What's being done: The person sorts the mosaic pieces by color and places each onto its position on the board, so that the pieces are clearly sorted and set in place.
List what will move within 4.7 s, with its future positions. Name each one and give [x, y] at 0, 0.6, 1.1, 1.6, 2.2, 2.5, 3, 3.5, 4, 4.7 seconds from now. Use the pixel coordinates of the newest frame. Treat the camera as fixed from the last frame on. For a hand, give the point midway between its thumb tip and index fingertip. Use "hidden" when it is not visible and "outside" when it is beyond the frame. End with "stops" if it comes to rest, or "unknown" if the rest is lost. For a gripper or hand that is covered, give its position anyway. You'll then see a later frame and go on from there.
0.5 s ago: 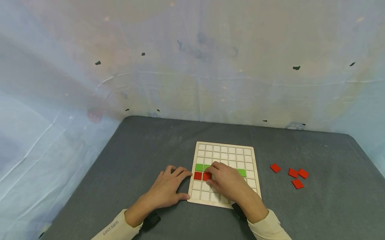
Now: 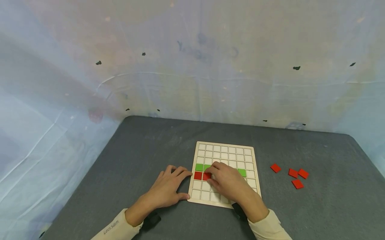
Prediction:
right hand: [204, 180] [213, 178] [255, 180] [291, 184] [294, 185] [296, 186] [298, 190] [298, 189] [297, 188] [290, 184]

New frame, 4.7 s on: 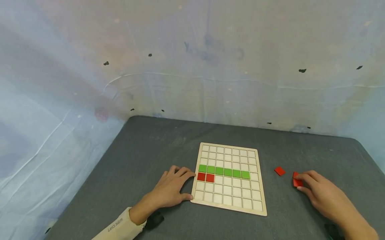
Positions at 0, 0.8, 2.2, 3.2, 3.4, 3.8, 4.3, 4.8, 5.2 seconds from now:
red square mosaic tile: [298, 183] [288, 184] [273, 185] [260, 186] [257, 187] [254, 187] [244, 184] [241, 181] [232, 180]
right hand: [294, 187] [283, 188] [270, 188] [255, 190] [253, 191] [250, 191] [239, 188] [235, 185] [228, 184]

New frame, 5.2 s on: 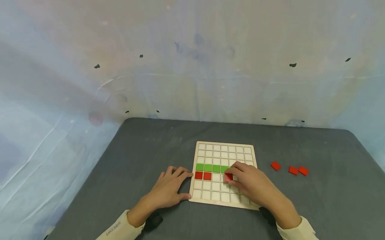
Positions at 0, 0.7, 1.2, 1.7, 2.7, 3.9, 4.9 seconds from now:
red square mosaic tile: [229, 177] [221, 175] [218, 178] stops
right hand: [225, 181] [217, 180] [214, 181] [212, 180] [212, 179] [250, 180] [300, 172]

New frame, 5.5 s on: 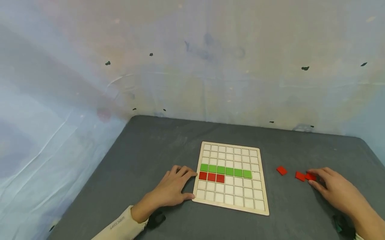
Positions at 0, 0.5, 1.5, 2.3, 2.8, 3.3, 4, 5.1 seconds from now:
red square mosaic tile: [311, 177] [312, 177] [311, 177] [299, 173] [291, 175] [282, 177] [274, 179] [260, 179]
right hand: [307, 179] [307, 179] [306, 180] [295, 174] [287, 176] [277, 179] [269, 181] [255, 181]

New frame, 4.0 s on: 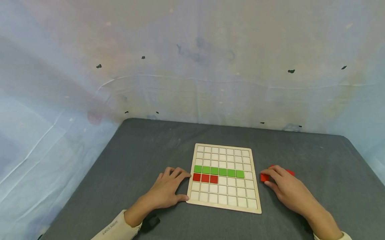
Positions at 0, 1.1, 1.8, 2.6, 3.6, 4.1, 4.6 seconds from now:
red square mosaic tile: [265, 177] [252, 178] [242, 181] [231, 187] [226, 173] [225, 179] [223, 181]
right hand: [261, 180] [248, 181] [239, 185] [227, 190] [222, 176] [221, 181] [219, 184]

